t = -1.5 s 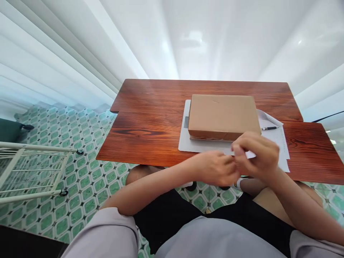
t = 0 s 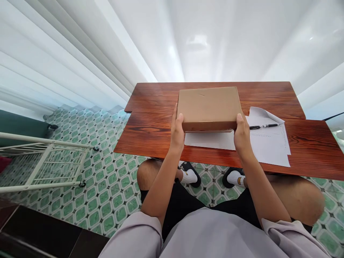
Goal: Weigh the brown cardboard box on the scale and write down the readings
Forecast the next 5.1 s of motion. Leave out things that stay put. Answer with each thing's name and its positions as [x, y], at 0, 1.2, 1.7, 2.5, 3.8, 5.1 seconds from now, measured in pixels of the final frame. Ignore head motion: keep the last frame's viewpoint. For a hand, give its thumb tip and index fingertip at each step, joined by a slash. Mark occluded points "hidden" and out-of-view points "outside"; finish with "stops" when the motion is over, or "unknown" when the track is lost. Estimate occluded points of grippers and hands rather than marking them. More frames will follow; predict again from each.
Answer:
brown cardboard box: [210, 109] [157, 119] stops
black pen: [264, 126] [264, 126] [264, 126] [264, 126] [310, 129] [304, 132]
left hand: [181, 114]/[181, 104] [129, 129]/[129, 121] [123, 130]/[102, 116] [281, 173]/[299, 175] [273, 173]/[282, 169] [272, 173]/[281, 169]
right hand: [240, 113]/[231, 105] [175, 115]/[173, 109] [183, 113]/[185, 101] [272, 128]/[266, 122] [291, 124]/[286, 128] [276, 129]/[282, 137]

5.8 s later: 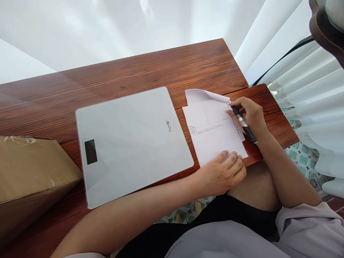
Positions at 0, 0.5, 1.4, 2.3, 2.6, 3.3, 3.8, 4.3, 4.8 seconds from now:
brown cardboard box: [35, 181] [35, 181] [35, 181] [35, 181] [35, 181] outside hidden hidden [1, 150]
black pen: [243, 123] [228, 123] stops
left hand: [236, 176]/[242, 166] [238, 175]/[242, 166] [223, 190]/[229, 176] unknown
right hand: [227, 110]/[229, 109] [231, 111]/[219, 108] [209, 115]/[201, 102] outside outside/[17, 140] outside outside unknown

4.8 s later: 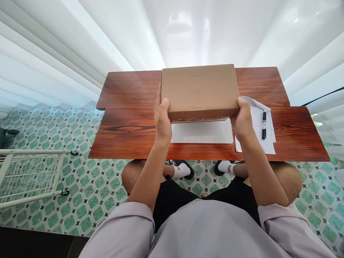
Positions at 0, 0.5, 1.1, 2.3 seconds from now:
brown cardboard box: [200, 92] [212, 101] [213, 104] [210, 104]
left hand: [166, 99]/[167, 86] [179, 106]/[178, 93] [181, 109]/[180, 93] [190, 108]/[196, 101]
right hand: [238, 96]/[222, 95] [245, 104]/[229, 102] [245, 107]/[230, 105] [269, 92]/[257, 99]

